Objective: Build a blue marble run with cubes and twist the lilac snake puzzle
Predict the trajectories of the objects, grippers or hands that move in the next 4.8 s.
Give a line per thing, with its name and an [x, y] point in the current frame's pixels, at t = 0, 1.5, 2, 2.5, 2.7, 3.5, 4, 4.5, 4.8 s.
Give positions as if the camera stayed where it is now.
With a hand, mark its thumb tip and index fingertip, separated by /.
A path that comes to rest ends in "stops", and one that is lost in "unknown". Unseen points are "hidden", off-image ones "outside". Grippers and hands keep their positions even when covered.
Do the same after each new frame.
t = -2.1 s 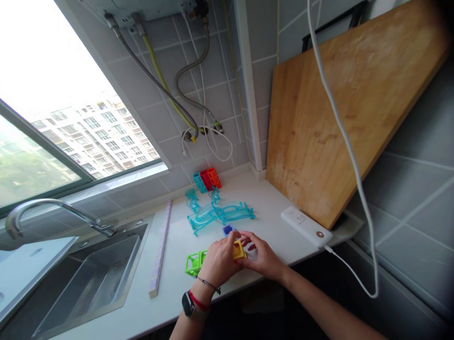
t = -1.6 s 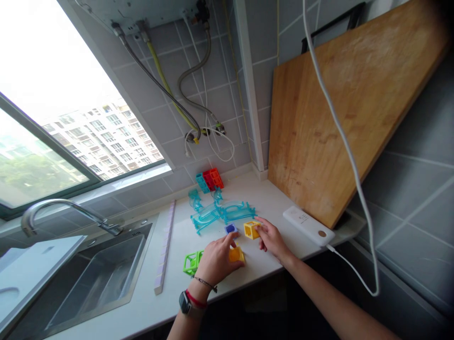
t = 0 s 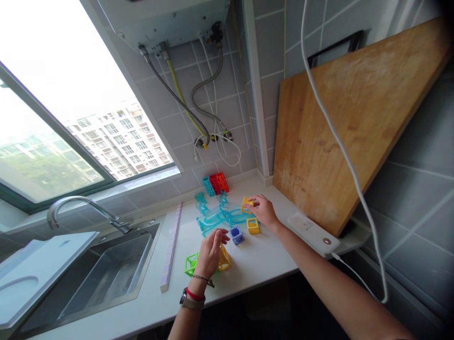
yellow cube: [248, 205] [230, 201] stops
yellow cube: [224, 262] [254, 254] [243, 249] [242, 300] [207, 288] [192, 234] stops
yellow cube: [222, 252] [245, 242] [243, 237] [275, 254] [275, 239] [270, 243] [267, 243] [267, 242] [273, 221]
green cube: [192, 269] [192, 269] [192, 269] [192, 269] [192, 269] [192, 269] [200, 273] stops
left hand: [220, 231]/[229, 234] [200, 229]/[215, 227] [250, 262]/[237, 237] [236, 306]/[235, 287] [197, 294]/[196, 276] [188, 232]/[189, 228] [206, 267]/[198, 254] [205, 269]/[200, 259] [206, 267]/[200, 258]
right hand: [246, 203]/[248, 202] [241, 230]/[241, 233] [249, 237]/[249, 228] [278, 250]/[278, 243] [279, 236]/[280, 231] [276, 242]/[277, 240] [274, 243]/[273, 240] [275, 243]/[274, 240] [279, 224]/[280, 221]

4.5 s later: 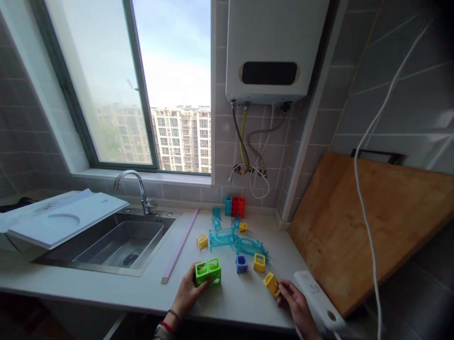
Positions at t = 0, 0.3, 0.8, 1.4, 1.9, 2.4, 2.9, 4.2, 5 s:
yellow cube: [272, 283] [282, 267] [268, 234] [256, 231] stops
green cube: [214, 277] [215, 277] [218, 276] [217, 274] [223, 288] [235, 287] [235, 293] [232, 287] [226, 305]
green cube: [214, 266] [214, 266] [217, 266] [217, 264] [222, 273] [234, 272] [231, 278] [228, 272] [211, 276]
green cube: [203, 280] [205, 279] [206, 278] [205, 277] [210, 290] [204, 279] [209, 282] [210, 264] [203, 264]
green cube: [202, 270] [203, 270] [204, 272] [204, 271] [208, 276] [194, 270] [204, 266] [210, 252] [208, 252]
left hand: [211, 279]/[207, 268] [212, 277]/[207, 267] [212, 278]/[208, 266] [212, 278]/[208, 267] [219, 285]/[215, 270] [200, 268]/[201, 264] [211, 264]/[204, 254] [214, 271]/[209, 256] [212, 268]/[215, 267]
right hand: [281, 288]/[278, 285] [289, 272]/[289, 269] [266, 234]/[266, 233] [259, 233]/[258, 231] [225, 286]/[228, 265] [242, 269]/[233, 270] [238, 272]/[235, 270] [237, 270]/[232, 275] [217, 323]/[217, 297]

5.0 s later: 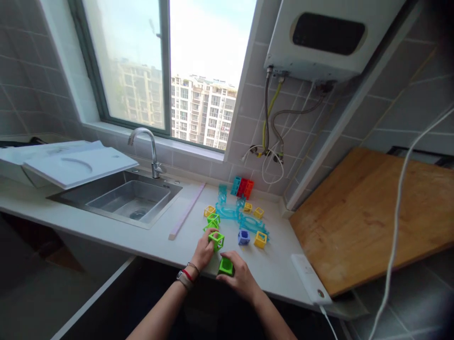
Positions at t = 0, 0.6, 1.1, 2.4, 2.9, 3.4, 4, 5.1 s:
green cube: [226, 266] [254, 201] [245, 198] [248, 200] stops
green cube: [216, 240] [218, 244] [219, 245] [251, 211] [261, 209] stops
green cube: [209, 229] [209, 229] [209, 229] [209, 229] [209, 229] [211, 228] [214, 226] [219, 240]
left hand: [217, 234]/[219, 234] [219, 238]/[222, 238] [219, 238]/[221, 238] [227, 246]/[227, 240] [225, 242]/[226, 241] [207, 232]/[205, 229] [210, 220]/[213, 220] [214, 225]/[218, 224]
right hand: [217, 278]/[219, 258] [250, 201]/[253, 195] [241, 199]/[243, 192] [251, 215]/[249, 205] [259, 204]/[259, 200] [211, 236]/[211, 222] [209, 234]/[216, 228] [220, 250]/[220, 233]

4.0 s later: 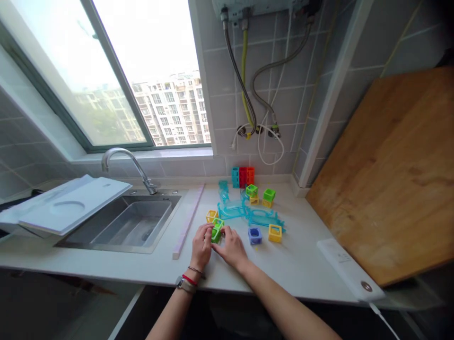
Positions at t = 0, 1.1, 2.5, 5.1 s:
green cube: [216, 234] [223, 250] [277, 225] [277, 225]
green cube: [219, 225] [218, 234] [219, 237] [220, 239]
left hand: [209, 229]/[214, 227] [215, 233]/[221, 230] [222, 241]/[222, 238] unknown
right hand: [214, 243]/[220, 234] [228, 260]/[224, 240] [264, 256]/[260, 259] unknown

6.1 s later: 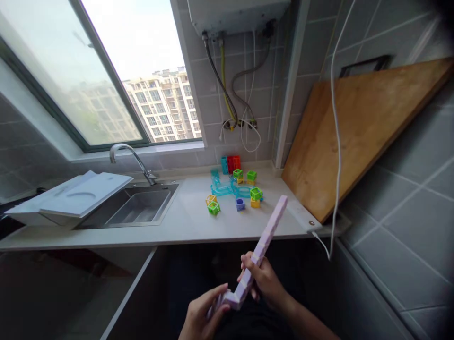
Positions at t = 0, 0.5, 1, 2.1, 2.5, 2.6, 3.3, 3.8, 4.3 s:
lilac snake puzzle: [261, 247] [249, 256] [245, 248] [268, 299] [247, 293] [244, 289] [232, 265] [229, 266] [230, 271]
left hand: [228, 313]/[228, 293] [229, 321]/[233, 301] [229, 314]/[231, 296] [206, 273]/[215, 267] [216, 246]/[220, 238] [215, 244]/[220, 236] [220, 225]/[231, 226] [224, 221]/[232, 216] [231, 224]/[233, 201]
right hand: [243, 256]/[242, 269] [237, 272]/[238, 277] [233, 308]/[234, 301] [235, 274]/[227, 269] [213, 260]/[212, 257] [216, 256]/[216, 254] [222, 223]/[219, 215] [228, 212]/[229, 209] [230, 214]/[238, 225]

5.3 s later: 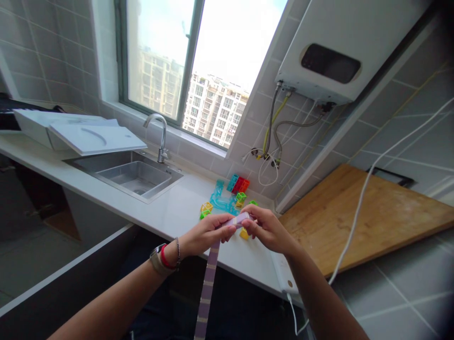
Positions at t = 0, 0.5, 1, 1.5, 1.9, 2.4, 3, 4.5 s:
lilac snake puzzle: [209, 280] [192, 283] [219, 274] [221, 270] [217, 270] [215, 273] [196, 287] [211, 283]
left hand: [238, 229]/[234, 237] [235, 226]/[242, 242] [233, 236]/[243, 249] [237, 243]/[238, 263] [241, 243]/[237, 261] [239, 247]/[242, 255] [227, 247]/[231, 266] [233, 244]/[226, 248]
right hand: [244, 222]/[240, 223] [253, 224]/[237, 226] [244, 228]/[236, 234] [235, 229]/[233, 238] [234, 230]/[235, 239] [235, 226]/[235, 238] [241, 261]/[229, 249] [239, 249]/[235, 240]

